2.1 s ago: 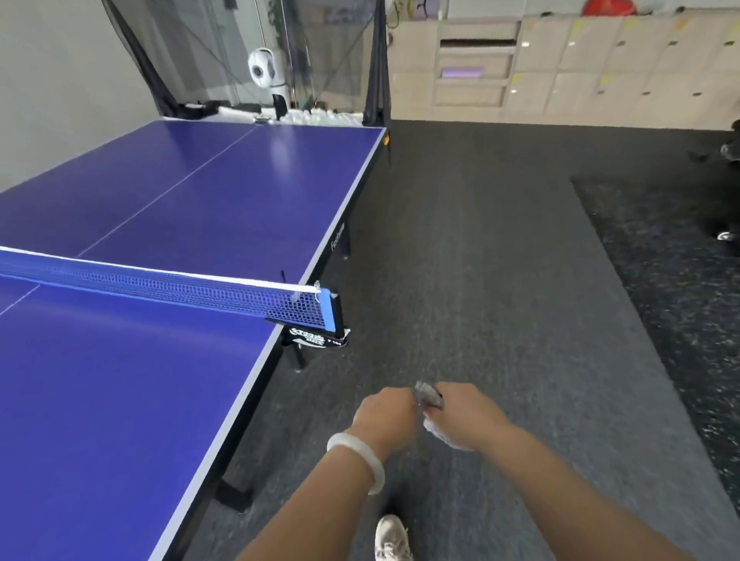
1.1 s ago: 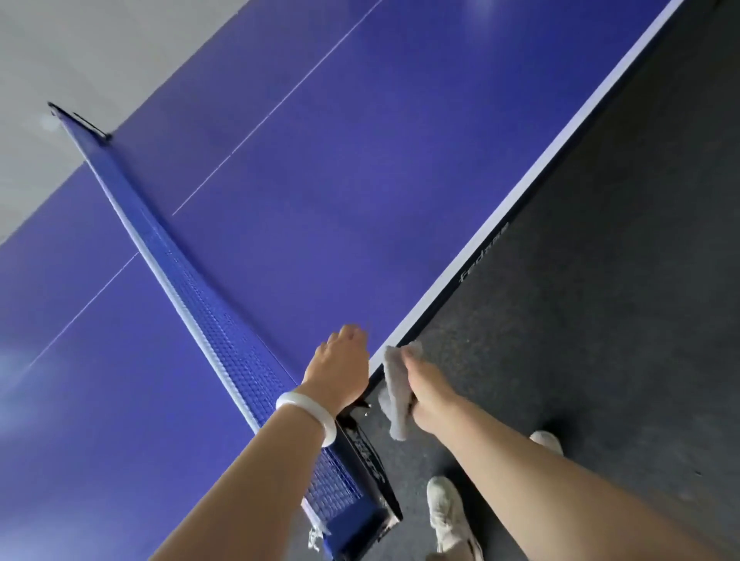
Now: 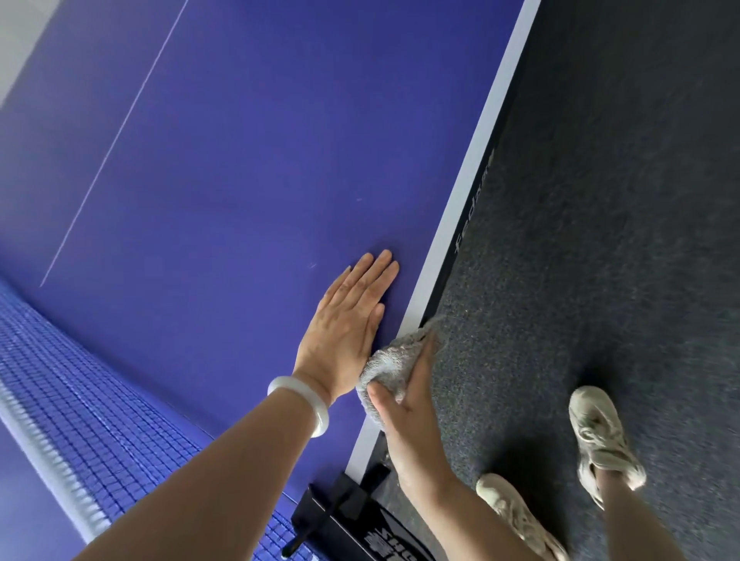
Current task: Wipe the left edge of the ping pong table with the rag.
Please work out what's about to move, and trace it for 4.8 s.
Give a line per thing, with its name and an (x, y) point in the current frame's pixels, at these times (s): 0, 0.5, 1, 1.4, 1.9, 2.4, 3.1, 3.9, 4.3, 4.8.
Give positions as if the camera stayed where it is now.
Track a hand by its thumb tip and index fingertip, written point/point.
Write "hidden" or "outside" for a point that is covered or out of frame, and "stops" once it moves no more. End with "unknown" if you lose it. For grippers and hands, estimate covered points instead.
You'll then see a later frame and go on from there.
gray rag: (391, 368) (400, 351) (388, 382) (402, 349) (427, 292) (494, 142) (476, 181) (464, 210) (493, 115) (488, 115)
left hand: (374, 301)/(389, 265) (370, 303)/(387, 265) (372, 300)/(389, 261) (373, 301)/(391, 263) (419, 209)/(431, 185) (437, 171)/(455, 139) (435, 174)/(449, 142) (432, 178)/(444, 148) (436, 177)/(445, 149) (435, 111)/(449, 99)
right hand: (370, 382)/(424, 327) (387, 347)/(419, 323) (371, 379)/(415, 354) (383, 344)/(431, 317) (418, 280)/(457, 259) (491, 126)/(501, 128) (467, 171)/(468, 169) (449, 193)/(476, 190) (485, 84)/(511, 90) (479, 92)/(511, 94)

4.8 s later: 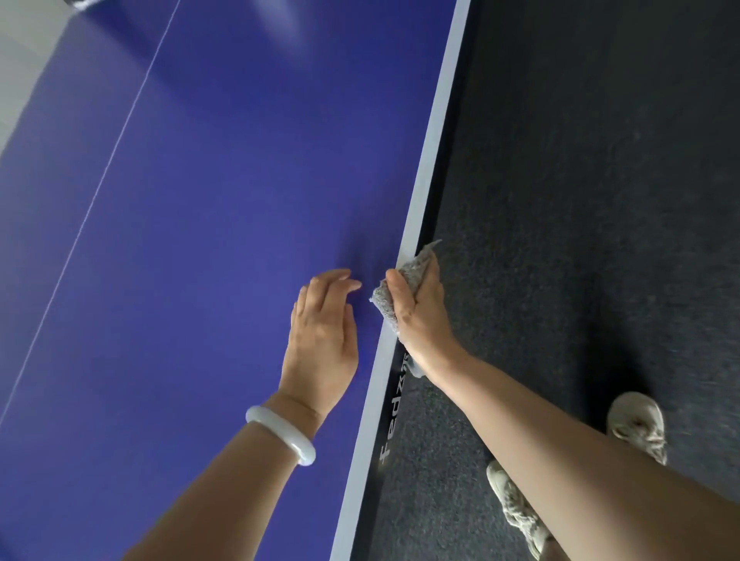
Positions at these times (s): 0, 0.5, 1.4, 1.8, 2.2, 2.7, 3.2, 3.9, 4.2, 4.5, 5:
gray rag: (404, 285) (410, 256) (430, 166) (418, 206) (405, 251) (419, 200) (436, 111) (437, 115) (457, 20) (445, 100) (457, 35)
left hand: (337, 311)/(353, 289) (388, 188)/(389, 156) (386, 186)/(389, 154) (387, 184)/(387, 154) (388, 186)/(389, 155) (389, 186)/(389, 158) (391, 188)/(388, 163) (412, 59)/(407, 37) (413, 58)/(411, 29) (417, 54)/(411, 31) (418, 49)/(410, 25)
right hand: (386, 272)/(426, 252) (421, 213)/(435, 213) (445, 155)/(451, 137) unknown

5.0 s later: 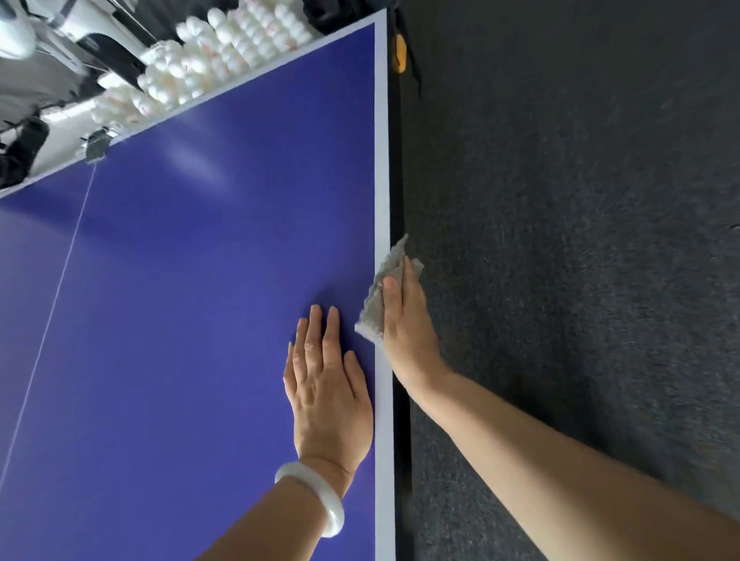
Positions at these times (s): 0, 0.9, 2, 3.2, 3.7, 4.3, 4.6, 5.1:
gray rag: (383, 289) (383, 343) (381, 210) (379, 113) (381, 83) (378, 75) (381, 48) (380, 73)
left hand: (340, 355)/(325, 309) (332, 335)/(334, 312) (344, 179)/(332, 153) (327, 157)/(334, 145) (337, 118)/(330, 98) stops
right hand: (386, 278)/(402, 257) (372, 331)/(405, 298) (377, 201)/(395, 177) (374, 92)/(401, 94) (370, 73)/(392, 39) (369, 69)/(393, 36) (370, 43)/(392, 17) (370, 63)/(398, 66)

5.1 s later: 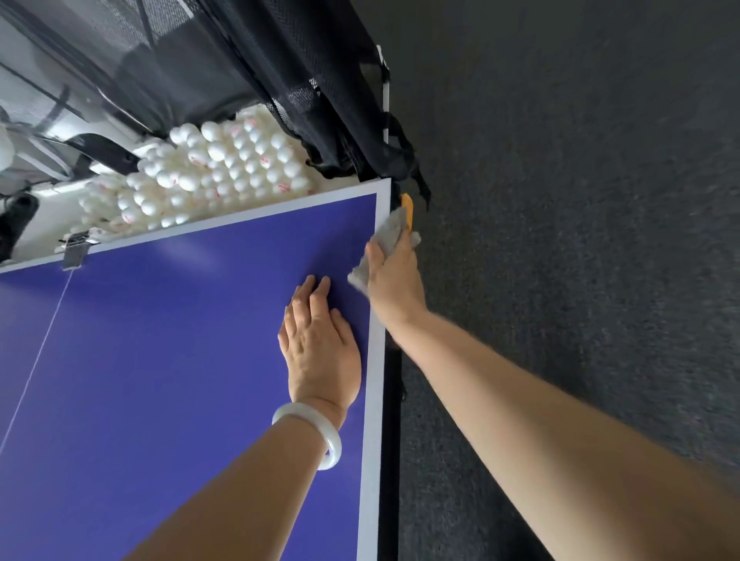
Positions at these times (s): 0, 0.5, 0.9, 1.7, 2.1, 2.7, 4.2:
gray rag: (382, 245) (381, 242) (378, 389) (378, 379) (373, 507) (373, 519) outside
left hand: (328, 312)/(321, 280) (326, 310)/(320, 278) (326, 309)/(320, 277) (323, 547)/(317, 481) (319, 546)/(319, 481) (321, 558)/(318, 486) outside
right hand: (370, 242)/(403, 231) (375, 227)/(400, 219) (370, 388)/(397, 347) (370, 376)/(402, 345) (364, 508)/(393, 454) (366, 515)/(395, 467) outside

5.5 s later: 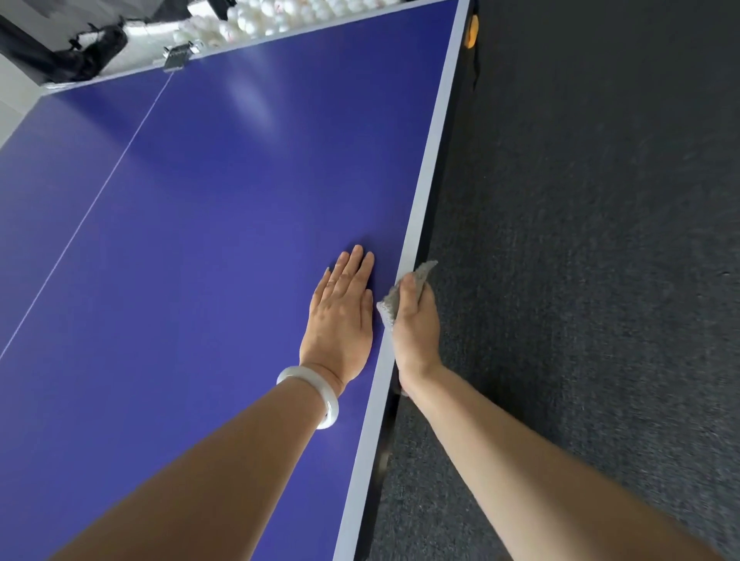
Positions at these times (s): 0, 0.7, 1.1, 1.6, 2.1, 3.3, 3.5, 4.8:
gray rag: (402, 291) (374, 409) (374, 396) (376, 417) (379, 440) outside outside outside
left hand: (362, 289)/(365, 252) (365, 287)/(367, 253) (348, 330)/(352, 305) (327, 510)/(321, 446) (322, 511)/(322, 446) (307, 496)/(318, 447) (294, 500)/(319, 452) outside
right hand: (406, 275)/(404, 278) (372, 395)/(394, 375) (372, 390)/(398, 372) (375, 418)/(403, 389) (381, 436)/(388, 398) outside outside outside

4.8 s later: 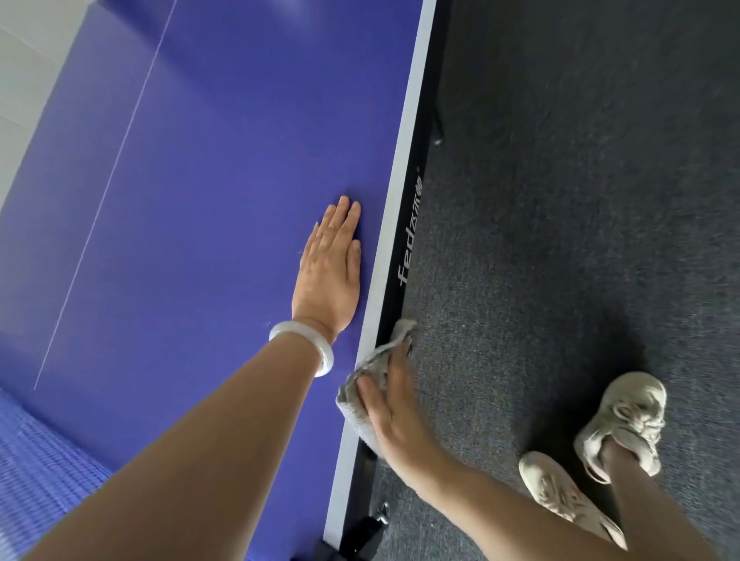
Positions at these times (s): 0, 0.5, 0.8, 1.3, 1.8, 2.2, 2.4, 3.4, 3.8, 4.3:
gray rag: (370, 382) (379, 334) (358, 422) (363, 428) (362, 418) (369, 349) (377, 295) (402, 161) (420, 57) (430, 28)
left hand: (350, 240)/(352, 204) (348, 296)/(353, 256) (343, 310)/(347, 267) (341, 309)/(346, 268) (343, 311)/(347, 270) (342, 308)/(347, 266) (344, 314)/(348, 269) (372, 86)/(361, 60) (375, 85)/(363, 60) (377, 37)/(374, 35)
right hand: (356, 364)/(390, 319) (362, 319)/(406, 289) (342, 419)/(391, 392) (360, 384)/(356, 375) (360, 365)/(339, 363) (363, 338)/(393, 303) (362, 283)/(408, 258) (389, 156)/(421, 140) (410, 35)/(442, 24) (418, 3)/outside

